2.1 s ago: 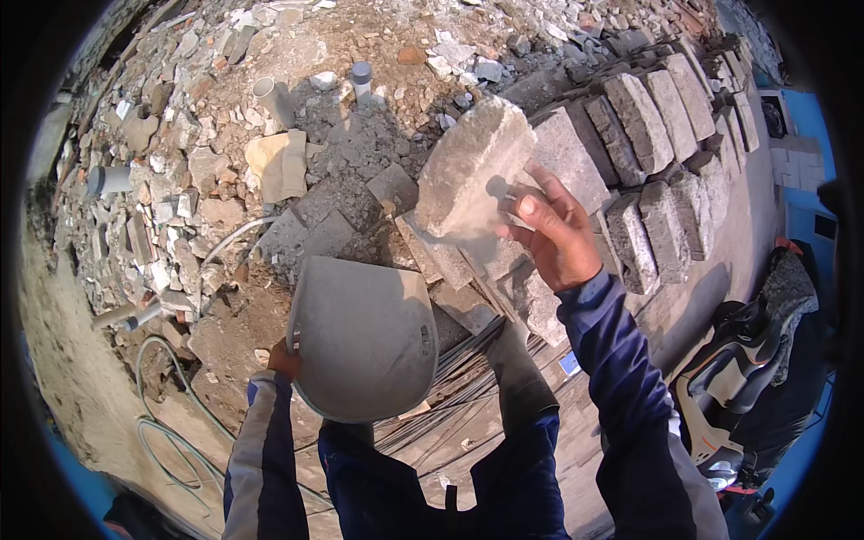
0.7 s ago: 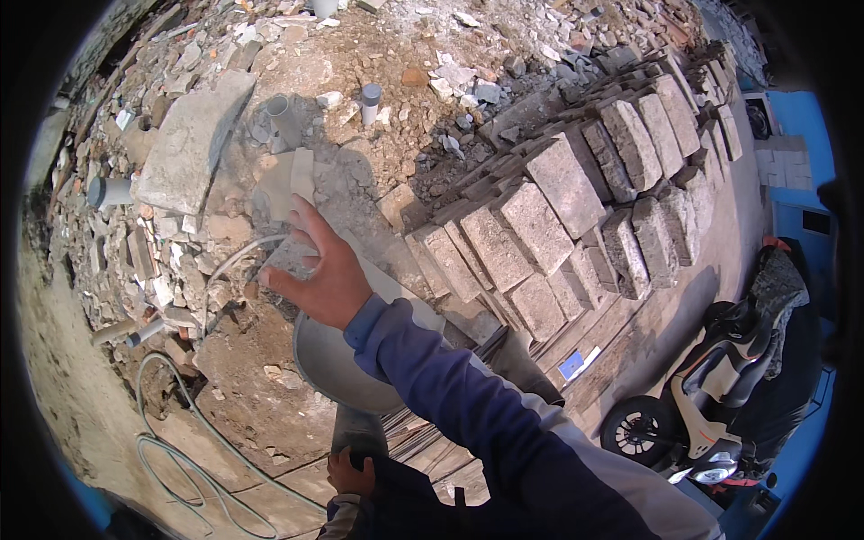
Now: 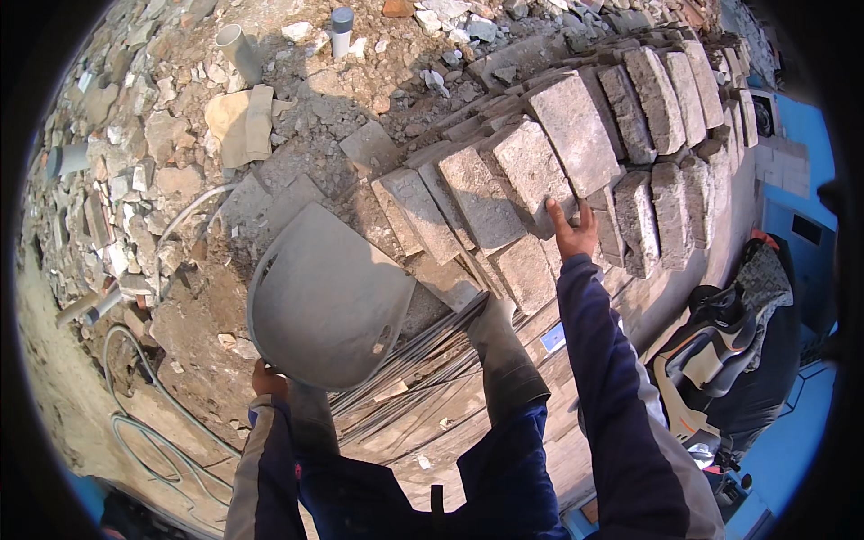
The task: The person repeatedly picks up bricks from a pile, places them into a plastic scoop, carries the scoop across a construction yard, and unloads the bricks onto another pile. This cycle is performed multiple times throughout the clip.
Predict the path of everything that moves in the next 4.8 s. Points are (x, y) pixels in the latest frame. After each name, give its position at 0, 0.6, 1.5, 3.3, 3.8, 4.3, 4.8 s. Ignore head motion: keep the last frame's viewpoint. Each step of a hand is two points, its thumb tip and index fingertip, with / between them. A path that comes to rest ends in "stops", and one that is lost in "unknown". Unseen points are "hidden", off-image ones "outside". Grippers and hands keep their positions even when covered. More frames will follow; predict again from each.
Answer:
gray paving brick: (532, 173) (515, 196) (334, 322) stops
whitish paving brick: (421, 215) (421, 215) (421, 215) (388, 205) (358, 271) (319, 344) (319, 344)
tan paving brick: hidden hidden hidden hidden (390, 213) (399, 210) (409, 215)
left hand: (278, 371)/(270, 355) (289, 374)/(277, 360) (366, 404)/(345, 385) (414, 396)/(404, 382) (424, 407)/(417, 389) stops
right hand: (547, 205)/(583, 204) (491, 217)/(564, 182) (355, 349)/(369, 300) (393, 223)/(385, 187) (368, 295)/(360, 241) (388, 215)/(390, 181) (368, 236)/(367, 202)

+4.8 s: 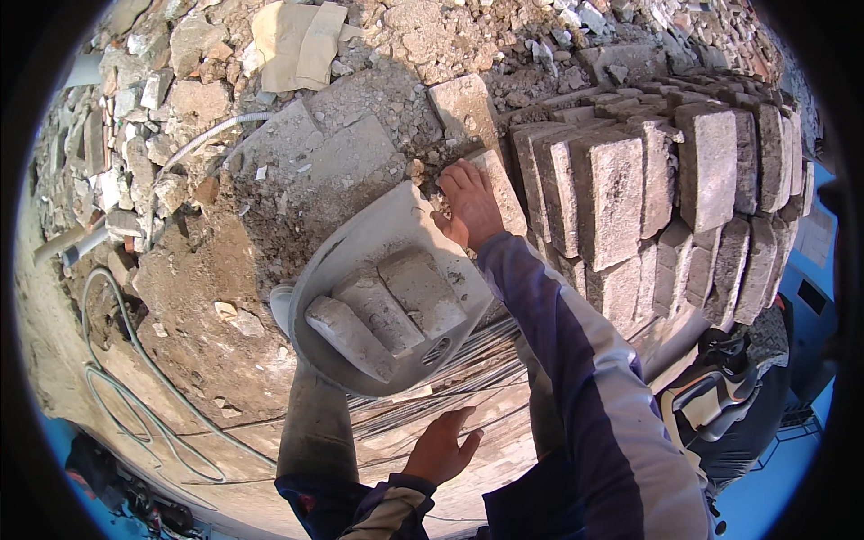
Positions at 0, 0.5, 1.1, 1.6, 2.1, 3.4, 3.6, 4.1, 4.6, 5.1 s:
gray plastic scoop: (387, 293) (387, 293) (387, 293) (387, 293) (387, 293) (414, 304) (459, 336) outside hidden hidden
tan paving brick: (489, 197) (476, 187) (389, 298) stops
thick gray paving brick: (609, 197) (609, 197) (609, 197) (605, 196) (458, 273) (388, 349) stops
left hand: (481, 432)/(472, 408) (481, 430)/(470, 406) (485, 434)/(475, 410) (484, 433)/(475, 409) (438, 403)/(430, 390) (349, 271)/(331, 281) (356, 338)/(351, 355) outside unknown
right hand: (441, 213)/(450, 170) (464, 232)/(507, 177) (565, 216)/(611, 165) (574, 188)/(627, 133) (463, 319)/(489, 228) (479, 329)/(462, 346) (544, 342)/(531, 367) outside/(718, 534) unknown

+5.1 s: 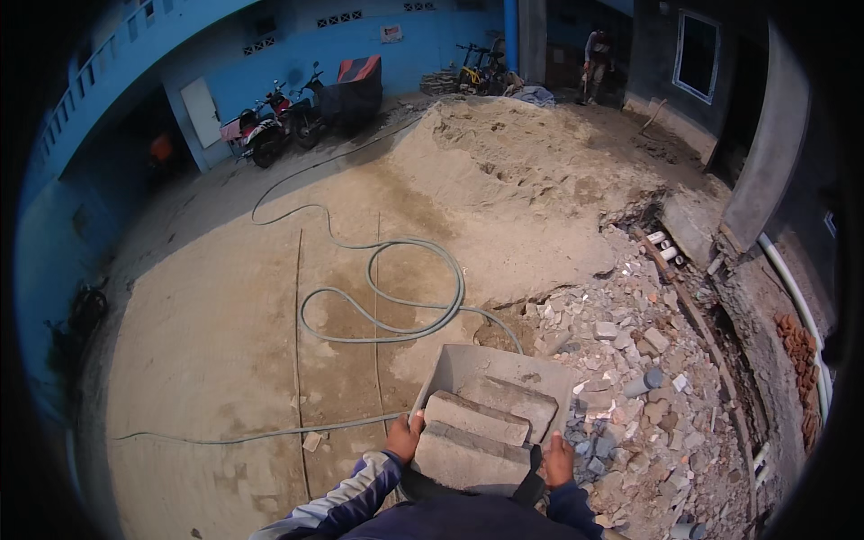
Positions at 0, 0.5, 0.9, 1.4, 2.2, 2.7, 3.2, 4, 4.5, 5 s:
gray plastic scoop: (489, 421) (417, 317) (380, 246) (366, 179) (364, 130) (362, 107) (364, 97) (378, 81) (389, 74) (400, 68)
left hand: (422, 413)/(415, 423) (364, 333)/(367, 347) (337, 252)/(340, 268) (335, 189)/(339, 200) (343, 134)/(342, 144) (344, 112)/(346, 118) (349, 102)/(350, 107) (365, 85)/(365, 90) (378, 78)/(377, 82) (388, 73)/(388, 76)
right hand: (557, 432)/(549, 449) (470, 301)/(473, 317) (425, 228)/(427, 241) (399, 170)/(400, 181) (388, 123)/(388, 130) (380, 105)/(381, 111) (379, 95)/(379, 100) (391, 81)/(392, 85) (400, 74)/(400, 78) (409, 71)/(409, 74)

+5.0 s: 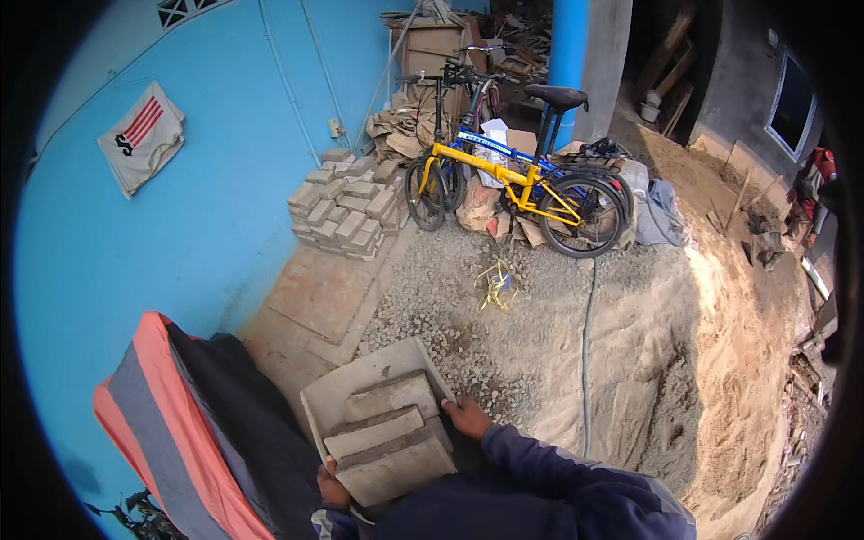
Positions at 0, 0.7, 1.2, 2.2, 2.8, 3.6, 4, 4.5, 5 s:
gray plastic scoop: (382, 425) (319, 255) (339, 217) (399, 252) stops
tan paving brick: (374, 432) (374, 432) (374, 432) (374, 432) (374, 432) (374, 432) (397, 257) (382, 240) (339, 207)
thick gray paving brick: (396, 467) (396, 467) (396, 467) (396, 467) (389, 237) (367, 215) stops
left hand: (328, 458)/(340, 462) (288, 274)/(288, 288) (309, 224)/(305, 237) (383, 242)/(377, 253) (387, 252)/(381, 260) (313, 262)/(315, 261) (313, 264)/(316, 265) stops
right hand: (443, 401)/(450, 409) (373, 260)/(379, 273) (382, 240)/(380, 253) (418, 273)/(414, 276) (380, 269)/(391, 252) (361, 240)/(377, 235) (396, 270)/(407, 254) (374, 242)/(396, 246) (332, 218)/(346, 212)

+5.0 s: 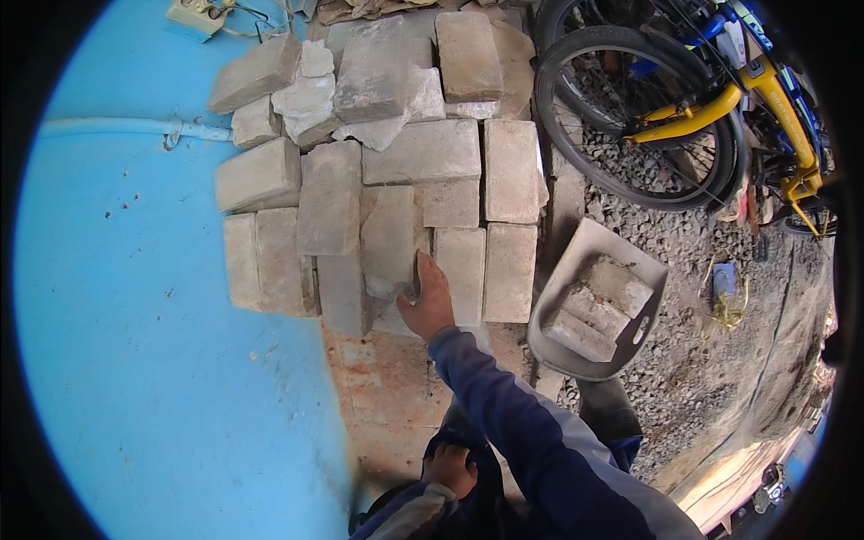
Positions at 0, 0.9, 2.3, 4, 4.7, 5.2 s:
rough chipped paving brick: (616, 283) (616, 283) (616, 283) (598, 243) (485, 212) (480, 205)
whitish paving brick: (581, 337) (571, 335) (478, 258) stops
right hand: (400, 297)/(423, 251) (574, 356)/(585, 331) (580, 315)/(608, 300) (625, 272)/(625, 242) (529, 198)/(544, 201) (576, 312)/(607, 278)

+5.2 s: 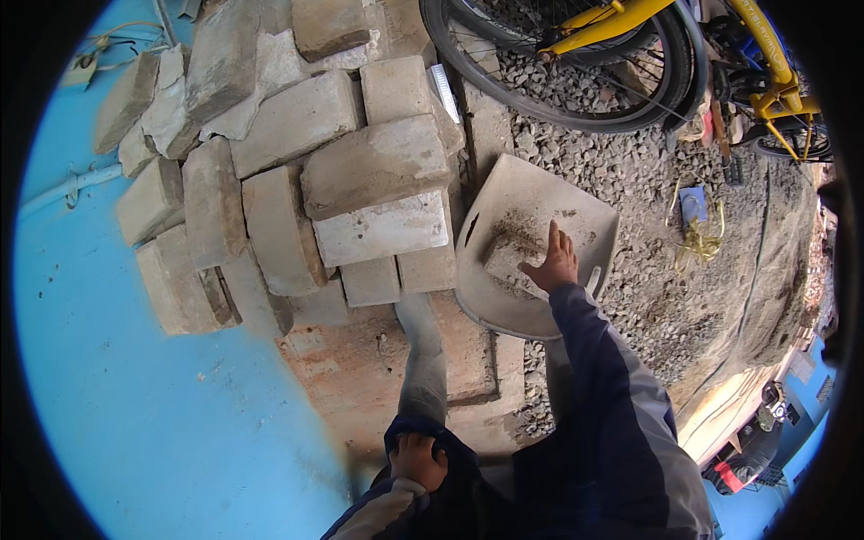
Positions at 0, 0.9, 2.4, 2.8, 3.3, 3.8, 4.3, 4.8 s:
gray paving brick: (517, 263) (523, 265) (398, 285) stops
rough chipped paving brick: (375, 167) (375, 167) (377, 167) (371, 171) (415, 208) (398, 106) stops
left hand: (442, 454)/(433, 438) (434, 453)/(424, 438) (438, 448)/(428, 432) (435, 447)/(426, 431) (435, 443)/(425, 427) (431, 443)/(422, 427) (431, 443)/(421, 426) (442, 435)/(426, 420)
right hand: (521, 262)/(553, 218) (514, 289)/(524, 238) (419, 154)/(459, 127) (407, 164)/(445, 150) (458, 217)/(479, 205) (427, 163)/(452, 149) (539, 279)/(570, 264) (574, 305)/(579, 298)

